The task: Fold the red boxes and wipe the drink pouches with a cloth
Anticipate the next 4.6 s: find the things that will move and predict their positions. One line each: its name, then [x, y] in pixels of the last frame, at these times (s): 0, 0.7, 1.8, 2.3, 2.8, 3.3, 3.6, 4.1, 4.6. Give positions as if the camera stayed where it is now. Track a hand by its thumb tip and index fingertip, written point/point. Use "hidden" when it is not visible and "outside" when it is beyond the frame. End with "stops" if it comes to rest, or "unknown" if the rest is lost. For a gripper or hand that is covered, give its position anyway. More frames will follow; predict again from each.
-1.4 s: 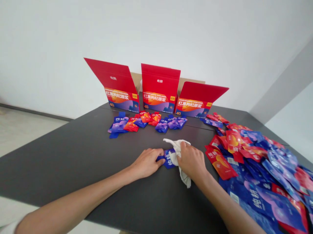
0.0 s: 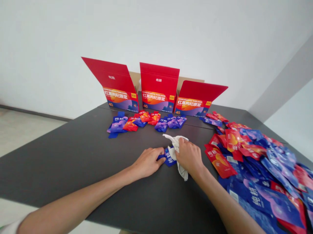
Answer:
white cloth: [177, 153] [178, 153] [196, 149] [170, 168] [181, 156] [198, 147] [194, 151] [182, 162] [183, 169]
blue drink pouch: [170, 157] [171, 156] [174, 150] [173, 160] [171, 166] [162, 133] [152, 121] stops
left hand: [164, 160]/[163, 161] [164, 160]/[164, 160] [163, 152]/[162, 154] [160, 173]/[158, 176] [160, 173]/[162, 176] [160, 123]/[161, 123] [158, 111]/[159, 108] [230, 150]/[233, 132] [244, 151]/[244, 133]
right hand: [175, 154]/[177, 149] [177, 156]/[178, 150] [197, 141]/[198, 142] [174, 162]/[175, 156] [178, 160]/[178, 154] [199, 142]/[201, 142] [196, 144]/[197, 144] [183, 160]/[185, 153] [182, 161]/[185, 155]

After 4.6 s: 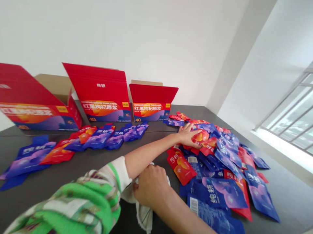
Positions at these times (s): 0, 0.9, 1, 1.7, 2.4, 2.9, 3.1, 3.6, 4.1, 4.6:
white cloth: [137, 197] [139, 194] [141, 189] [140, 217] [132, 186] [119, 190] [118, 195] [133, 177] [149, 172] [129, 186]
red drink pouch: [201, 136] [193, 134] [189, 133] [106, 184] [119, 191] [110, 198] [107, 201] [116, 192] [117, 206] [113, 198]
left hand: [202, 148]/[201, 130] [192, 129]/[192, 127] [187, 127]/[187, 125] [85, 181]/[93, 178] [109, 186]/[110, 190] [108, 188]/[105, 197] [107, 189]/[104, 197] [110, 188]/[105, 197] outside/[130, 182] [117, 216]/[121, 184]
right hand: [134, 187]/[141, 175] [138, 181]/[142, 169] [142, 178]/[145, 167] [145, 216]/[146, 207] [133, 181]/[136, 175] [127, 185]/[129, 176] [127, 189]/[129, 179] [132, 180]/[135, 171] [148, 163]/[151, 159] [129, 182]/[132, 170]

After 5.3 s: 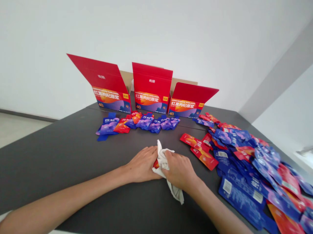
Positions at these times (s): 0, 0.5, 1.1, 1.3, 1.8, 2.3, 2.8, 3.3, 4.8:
white cloth: [164, 164] [183, 159] [173, 168] [184, 163] [172, 156] [175, 156] [190, 153] [188, 155] [181, 152]
red drink pouch: [156, 164] [133, 126] [129, 130] stops
red drink pouch: [190, 140] [190, 140] [194, 143] [182, 141] [164, 160] [167, 158] [171, 152] [143, 117] [141, 119]
red drink pouch: [205, 157] [205, 157] [205, 157] [205, 157] [205, 157] [205, 157] [205, 157] [205, 157] [171, 160]
left hand: [166, 175]/[164, 158] [141, 131]/[133, 121] [191, 146]/[192, 139] [172, 145]/[178, 140] [165, 164]/[170, 157] [164, 163]/[169, 159] [160, 154]/[167, 150] [151, 130]/[150, 120] [167, 153]/[167, 154]
right hand: [169, 163]/[170, 156] [184, 152]/[186, 150] [176, 165]/[177, 161] [185, 157]/[183, 155] [172, 157]/[174, 152] [176, 154]/[178, 150] [190, 147]/[193, 145] [189, 150]/[191, 147] [178, 154]/[179, 149]

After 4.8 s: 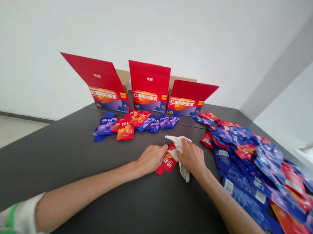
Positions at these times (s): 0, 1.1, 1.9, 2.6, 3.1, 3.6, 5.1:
white cloth: [179, 153] [175, 154] [167, 164] [196, 146] [193, 151] [181, 161] [185, 151]
red drink pouch: [168, 162] [167, 164] [167, 159] [162, 147] [150, 123] [145, 126] [145, 126]
red drink pouch: [207, 140] [207, 140] [207, 140] [207, 140] [207, 140] [207, 137] [178, 155]
left hand: [164, 154]/[164, 155] [163, 156]/[166, 154] [163, 156]/[165, 154] [159, 139]/[158, 143] [156, 121]/[159, 117] [208, 146]/[210, 128] [169, 164]/[173, 152]
right hand: [176, 155]/[177, 149] [176, 154]/[179, 149] [174, 155]/[176, 150] [198, 141]/[199, 143] [194, 147]/[195, 146] [185, 158]/[184, 153] [183, 150]/[185, 147]

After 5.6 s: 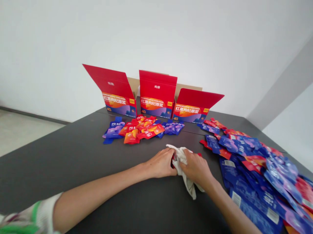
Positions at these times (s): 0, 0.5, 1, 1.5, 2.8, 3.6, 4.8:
white cloth: [180, 165] [199, 154] [189, 159] [176, 171] [185, 164] [194, 160] [182, 175]
red drink pouch: [175, 161] [182, 157] [179, 166] [188, 160] [176, 167] [141, 121] [144, 125]
blue drink pouch: [213, 144] [213, 144] [213, 144] [213, 144] [213, 144] [213, 144] [211, 137]
left hand: [177, 171]/[178, 158] [181, 164]/[177, 160] [174, 159]/[172, 165] [173, 164]/[171, 167] [170, 164]/[171, 164] [137, 122]/[134, 128] [209, 144]/[209, 141]
right hand: [186, 158]/[187, 154] [199, 149]/[199, 152] [185, 159]/[187, 156] [182, 163]/[184, 159] [184, 162]/[186, 157] [197, 155]/[199, 153] [185, 171]/[184, 163]

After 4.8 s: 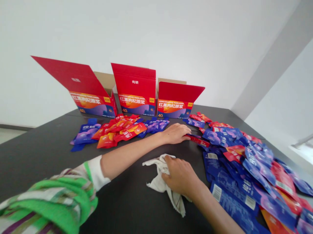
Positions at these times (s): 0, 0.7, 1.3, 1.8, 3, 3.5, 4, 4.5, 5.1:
white cloth: [162, 177] [185, 154] [140, 179] [156, 167] [151, 173] [145, 181] [159, 165] [175, 160] [144, 188]
blue drink pouch: [194, 133] [153, 142] [137, 170] [145, 175] [144, 175] [139, 178] [148, 174] [140, 166] [132, 197]
left hand: [191, 140]/[192, 137] [157, 143]/[155, 142] [140, 164]/[139, 168] [140, 173]/[138, 173] [138, 176]/[138, 175] [139, 176]/[139, 176] [140, 175]/[141, 174] [136, 158]/[136, 163] [127, 200]/[130, 199]
right hand: [165, 173]/[165, 164] [188, 146]/[190, 146] [148, 171]/[152, 162] [153, 169]/[157, 163] [155, 171]/[157, 165] [153, 173]/[155, 165] [158, 166]/[161, 161] [175, 153]/[178, 152] [149, 188]/[150, 178]

